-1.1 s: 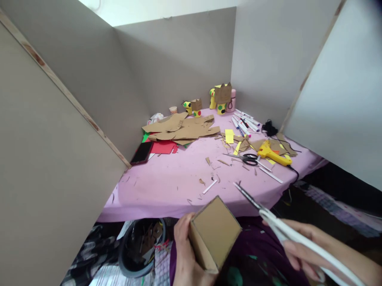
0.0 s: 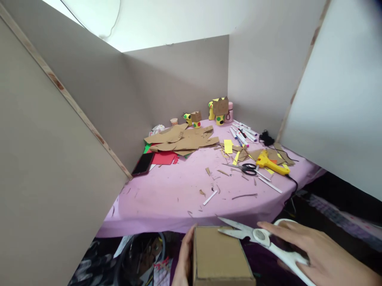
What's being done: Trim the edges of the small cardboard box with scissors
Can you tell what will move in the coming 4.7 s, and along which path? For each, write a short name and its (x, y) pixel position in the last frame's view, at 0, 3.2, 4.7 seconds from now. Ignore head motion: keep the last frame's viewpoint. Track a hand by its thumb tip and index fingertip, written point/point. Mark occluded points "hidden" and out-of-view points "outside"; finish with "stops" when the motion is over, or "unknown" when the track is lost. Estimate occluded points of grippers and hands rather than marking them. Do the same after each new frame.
small cardboard box: (221, 258) hidden (202, 248)
large white scissors: (269, 241) (275, 241) (240, 229)
right hand: (287, 260)/(257, 228) (275, 259)/(257, 228) (235, 257)/(227, 217)

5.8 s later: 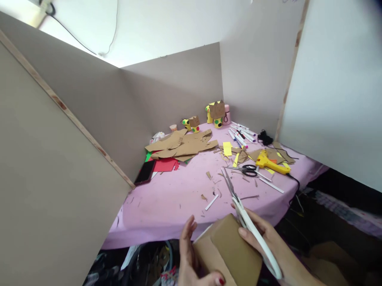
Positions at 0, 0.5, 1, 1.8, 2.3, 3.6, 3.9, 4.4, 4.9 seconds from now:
small cardboard box: (228, 253) (227, 260) (210, 254) (225, 278) (231, 285) (233, 284) (232, 283) (234, 285) (236, 284)
large white scissors: (246, 218) (250, 221) (283, 260) outside outside outside outside outside outside
left hand: (213, 276)/(195, 224) outside/(213, 231) (205, 264)/(186, 239) outside/(205, 243) outside/(211, 248) outside/(212, 250) outside/(212, 250) outside/(213, 251) outside/(214, 251)
right hand: (238, 227)/(229, 208) (242, 232)/(233, 205) (289, 279)/(270, 242) outside/(288, 272) outside/(294, 285) outside outside outside outside

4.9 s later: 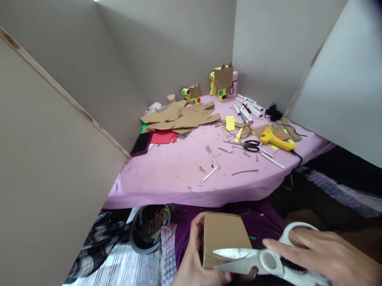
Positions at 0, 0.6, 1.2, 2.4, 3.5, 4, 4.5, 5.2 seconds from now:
small cardboard box: (227, 242) (226, 242) (227, 243) (227, 242) (227, 242) (228, 243) (228, 245) (188, 167)
large white scissors: (276, 262) (275, 261) (276, 263) (272, 259) (280, 258) hidden hidden (226, 158)
left hand: (234, 279)/(207, 215) (232, 276)/(206, 215) (231, 280)/(207, 216) (234, 278)/(206, 217) (236, 279)/(206, 215) (236, 280)/(207, 215) (231, 278)/(208, 213) (184, 179)/(178, 151)
right hand: (297, 285)/(263, 245) (298, 274)/(263, 245) (300, 283)/(264, 247) (314, 270)/(262, 242) (316, 268)/(269, 238) unknown

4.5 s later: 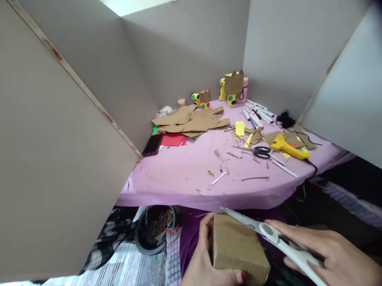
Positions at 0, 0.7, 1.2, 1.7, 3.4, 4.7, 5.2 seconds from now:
small cardboard box: (239, 249) (200, 168) (223, 188) (217, 184) (216, 181) (203, 188) (213, 182)
left hand: (242, 281)/(218, 216) (195, 180)/(191, 153) (225, 204)/(205, 166) (221, 202)/(187, 169) (209, 191)/(187, 165) (196, 193)/(184, 161) (210, 191)/(184, 165)

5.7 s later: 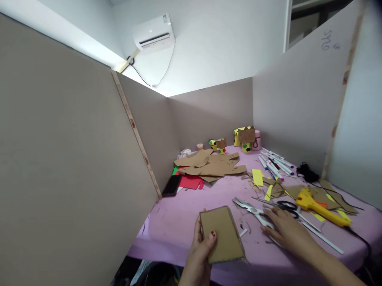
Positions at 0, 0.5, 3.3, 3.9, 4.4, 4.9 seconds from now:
small cardboard box: (221, 235) (220, 228) (230, 237) (224, 233) (223, 236) (229, 243)
large white scissors: (258, 214) (259, 214) hidden hidden (282, 253) (282, 258)
left hand: (213, 229)/(202, 211) (222, 248)/(198, 213) (225, 258)/(207, 230) (222, 252)/(202, 229) (230, 251)/(199, 229) (233, 257)/(202, 232)
right hand: (264, 224)/(261, 213) (272, 228)/(262, 214) unknown

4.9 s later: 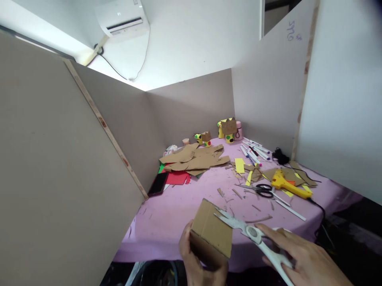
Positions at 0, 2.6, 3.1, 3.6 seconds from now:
small cardboard box: (211, 233) (211, 236) (214, 230) (220, 225)
large white scissors: (258, 237) (265, 232) (253, 216) (241, 195)
left hand: (216, 245)/(185, 228) (205, 233)/(198, 233) (202, 220)/(209, 223) (211, 210)/(208, 207)
right hand: (272, 252)/(254, 228) (260, 248)/(251, 227) (247, 220)/(245, 203) (240, 212)/(238, 192)

